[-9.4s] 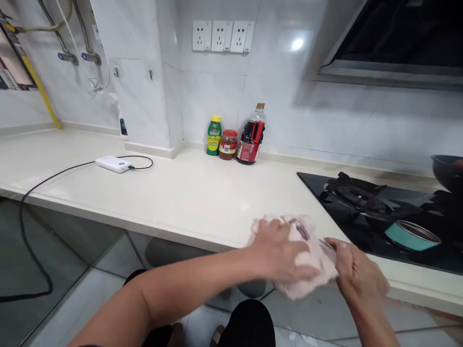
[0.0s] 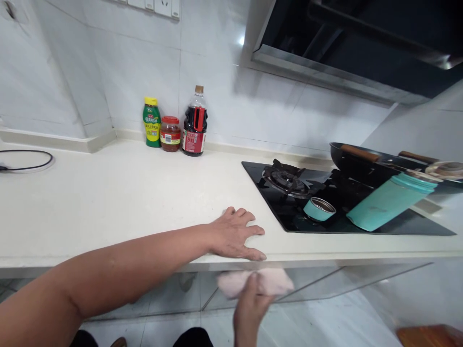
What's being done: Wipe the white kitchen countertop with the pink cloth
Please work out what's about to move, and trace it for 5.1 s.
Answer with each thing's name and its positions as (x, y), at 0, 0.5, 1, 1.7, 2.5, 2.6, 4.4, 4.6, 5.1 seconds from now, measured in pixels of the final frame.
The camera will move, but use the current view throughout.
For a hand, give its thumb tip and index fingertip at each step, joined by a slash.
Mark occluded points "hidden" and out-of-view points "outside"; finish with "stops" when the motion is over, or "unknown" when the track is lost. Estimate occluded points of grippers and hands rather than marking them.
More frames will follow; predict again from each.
pink cloth: (255, 282) (314, 278) (343, 254) (325, 256) (207, 268) (254, 262) (205, 267) (127, 280) (16, 274)
right hand: (256, 271)/(271, 271) (317, 267)/(326, 262) (339, 245)/(349, 249) (327, 250)/(330, 249) (209, 257)/(219, 251) (256, 252)/(263, 247) (193, 274)/(183, 257) (118, 282)/(93, 265) outside

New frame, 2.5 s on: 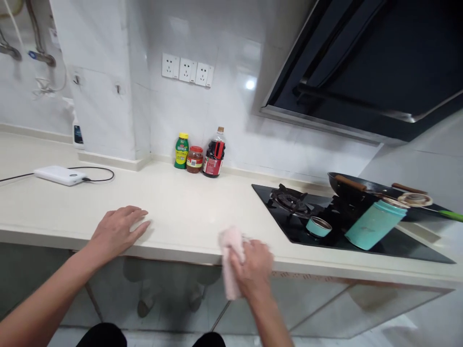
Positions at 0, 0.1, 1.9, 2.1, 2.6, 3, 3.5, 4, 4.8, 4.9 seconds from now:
pink cloth: (233, 260) (268, 261) (230, 261) (177, 262) (108, 248) (186, 260) (276, 244) (253, 228) (227, 210) (209, 223)
left hand: (146, 223)/(147, 217) (137, 223)/(137, 217) (136, 224)/(138, 221) (130, 220)/(138, 219) (83, 212)/(89, 211) (108, 213)/(111, 211) (111, 214)/(112, 213) (112, 217)/(114, 214) stops
right hand: (236, 250)/(241, 249) (270, 251)/(275, 251) (219, 269)/(214, 252) (166, 267)/(156, 247) (80, 251)/(69, 240) (183, 266)/(176, 251) (272, 236)/(280, 231) unknown

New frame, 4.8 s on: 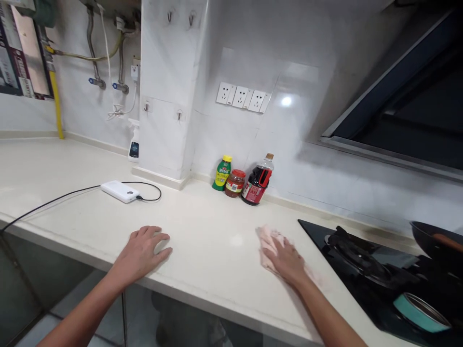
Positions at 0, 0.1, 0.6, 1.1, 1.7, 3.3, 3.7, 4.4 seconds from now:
pink cloth: (279, 252) (258, 264) (311, 307) (322, 280) (261, 222) (265, 239) (236, 287) (365, 334)
left hand: (168, 248)/(168, 240) (168, 248)/(167, 239) (167, 248)/(166, 239) (167, 249)/(167, 240) (163, 238)/(160, 239) stops
right hand: (269, 252)/(274, 244) (256, 266)/(260, 254) (311, 319)/(305, 294) (319, 281)/(318, 274) (251, 217)/(258, 213) (259, 236)/(263, 229) (231, 294)/(226, 270) outside/(359, 331)

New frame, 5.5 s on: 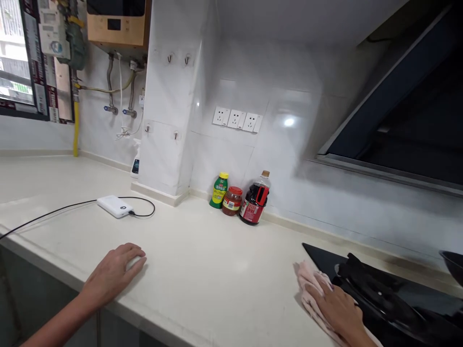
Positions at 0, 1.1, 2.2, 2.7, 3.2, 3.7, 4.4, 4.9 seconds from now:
pink cloth: hidden (197, 276) (193, 305) (335, 342) (232, 314) (213, 334) outside outside

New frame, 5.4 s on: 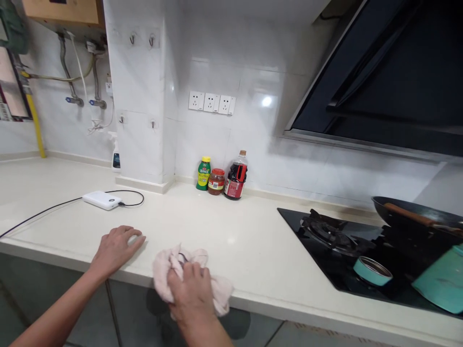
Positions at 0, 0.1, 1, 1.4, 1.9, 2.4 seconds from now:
pink cloth: (187, 278) (170, 270) (229, 288) (157, 271) (252, 261) (181, 249)
right hand: (166, 301)/(168, 272) (150, 294)/(151, 268) (226, 310)/(216, 282) (136, 298)/(139, 268) (245, 252)/(253, 241) (167, 243)/(174, 231)

